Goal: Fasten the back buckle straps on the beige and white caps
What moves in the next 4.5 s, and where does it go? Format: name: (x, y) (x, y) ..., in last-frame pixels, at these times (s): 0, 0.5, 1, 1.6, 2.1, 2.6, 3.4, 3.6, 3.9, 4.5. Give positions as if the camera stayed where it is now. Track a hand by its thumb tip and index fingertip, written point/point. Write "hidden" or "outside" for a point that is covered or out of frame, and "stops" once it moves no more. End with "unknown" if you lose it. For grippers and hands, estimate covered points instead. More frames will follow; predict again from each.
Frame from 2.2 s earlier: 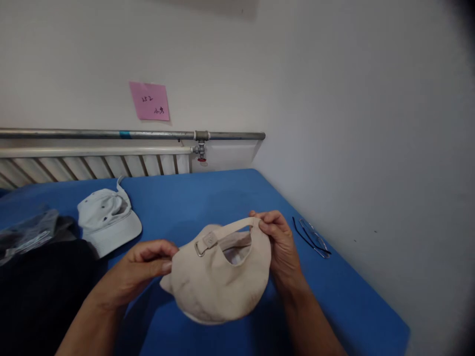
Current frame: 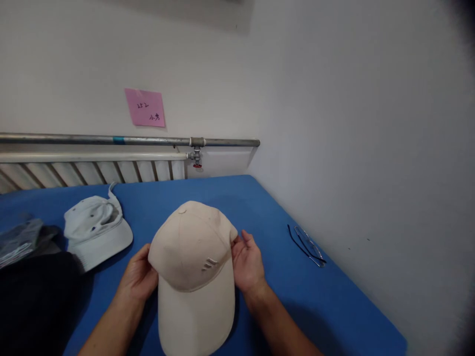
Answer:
beige baseball cap: (194, 274) (199, 275) (199, 269) (197, 274) (200, 268) (201, 265) (210, 260) (210, 267) (211, 268) (207, 274)
left hand: (161, 247)/(159, 241) (165, 243)/(168, 238) (168, 239)/(173, 234) (162, 236)/(167, 230) (167, 234)/(174, 230) (163, 233)/(170, 229) (180, 251)/(182, 251) (183, 263)/(183, 260) (192, 271)/(191, 259) (187, 270)/(188, 251)

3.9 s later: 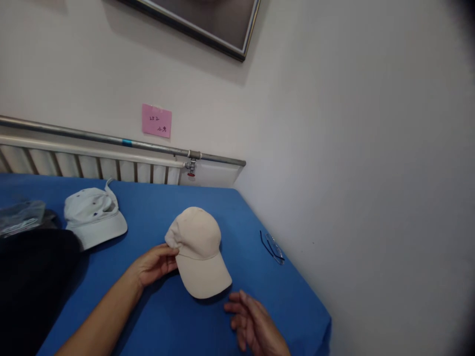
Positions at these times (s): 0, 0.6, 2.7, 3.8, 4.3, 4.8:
beige baseball cap: (198, 250) (196, 251) (230, 198) stops
white cap with brass buckle: (94, 216) (94, 216) (94, 216) (94, 216) (128, 205) (210, 235)
right hand: (240, 285)/(232, 294) (234, 272)/(233, 279) (246, 220)/(246, 222) (182, 240)/(179, 244) (184, 238)/(182, 240) (239, 214)/(227, 215)

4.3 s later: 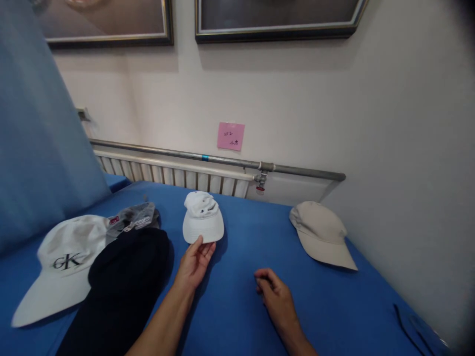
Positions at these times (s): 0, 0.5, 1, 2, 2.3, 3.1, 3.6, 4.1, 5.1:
white cap with brass buckle: (203, 218) (291, 285) (285, 296) (242, 279) (240, 278) (243, 321) (245, 321) (243, 320) (241, 322)
left hand: (204, 238)/(203, 233) (260, 305)/(268, 304) (263, 325)/(267, 316) (227, 334)/(240, 310) (228, 291)/(235, 283) (241, 315)/(240, 318) (246, 308)/(242, 313) (248, 305)/(240, 306) (246, 308)/(241, 307)
right hand: (258, 275)/(254, 276) (354, 270)/(327, 263) (336, 280)/(327, 265) (278, 299)/(276, 295) (279, 313)/(273, 294) (271, 326)/(264, 324) (282, 311)/(275, 295) (267, 314)/(269, 308) (269, 317)/(269, 309)

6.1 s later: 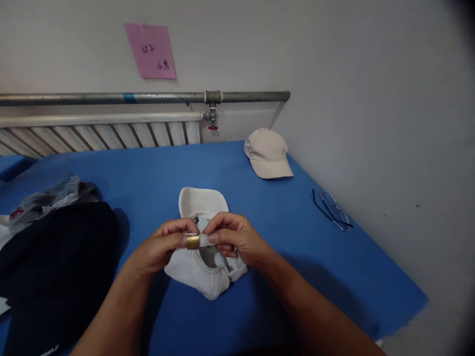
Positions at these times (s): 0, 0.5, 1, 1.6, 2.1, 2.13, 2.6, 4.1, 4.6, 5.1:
left hand: (194, 239)/(194, 241) (196, 238)/(194, 241) (192, 241)/(191, 242) (194, 238)/(192, 241) (194, 234)/(190, 239) (195, 234)/(190, 239) (200, 240)/(195, 243) (198, 241)/(190, 244) (201, 246)/(190, 250) (200, 245)/(192, 251)
right hand: (208, 238)/(209, 233) (207, 240)/(209, 234) (205, 240)/(205, 235) (204, 239)/(206, 234) (212, 237)/(210, 228) (213, 237)/(212, 227) (207, 240)/(211, 232) (218, 247)/(214, 229) (214, 252)/(214, 234) (209, 249)/(212, 238)

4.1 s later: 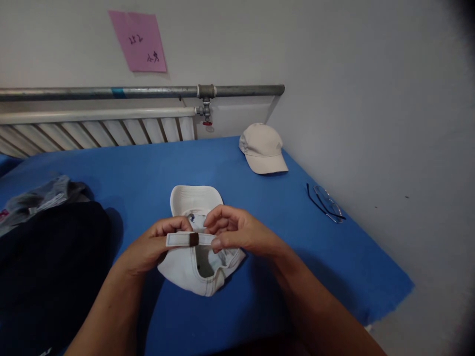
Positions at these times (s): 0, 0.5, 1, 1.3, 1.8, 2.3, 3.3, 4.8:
left hand: (192, 238)/(185, 242) (196, 243)/(185, 247) (195, 242)/(187, 249) (195, 241)/(188, 248) (183, 237)/(178, 242) (180, 243)/(183, 244) (197, 248)/(205, 241) (202, 230)/(209, 227)
right hand: (213, 244)/(208, 225) (209, 248)/(209, 231) (204, 246)/(207, 234) (206, 241)/(208, 232) (222, 249)/(214, 241) (233, 237)/(222, 236) (225, 234)/(224, 227) (227, 232)/(225, 228)

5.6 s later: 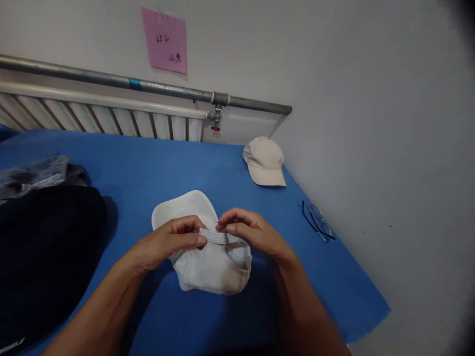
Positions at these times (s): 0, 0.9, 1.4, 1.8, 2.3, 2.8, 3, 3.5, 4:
white cap with brass buckle: (204, 246) (203, 248) (201, 250) (199, 249) (198, 250) (198, 250) (197, 249) (194, 246) (193, 246)
left hand: (207, 240)/(202, 239) (198, 255)/(198, 250) (201, 252)/(197, 242) (201, 244)/(196, 238) (199, 244)/(194, 238) (194, 254)/(197, 243) (190, 250)/(192, 246) (189, 244)/(195, 228) (187, 234)/(193, 216)
right hand: (225, 229)/(218, 225) (218, 244)/(213, 245) (214, 269)/(205, 255) (208, 254)/(207, 249) (207, 246)/(210, 246) (210, 239)/(213, 244) (209, 238)/(209, 239) (202, 242)/(196, 234) (205, 237)/(196, 241)

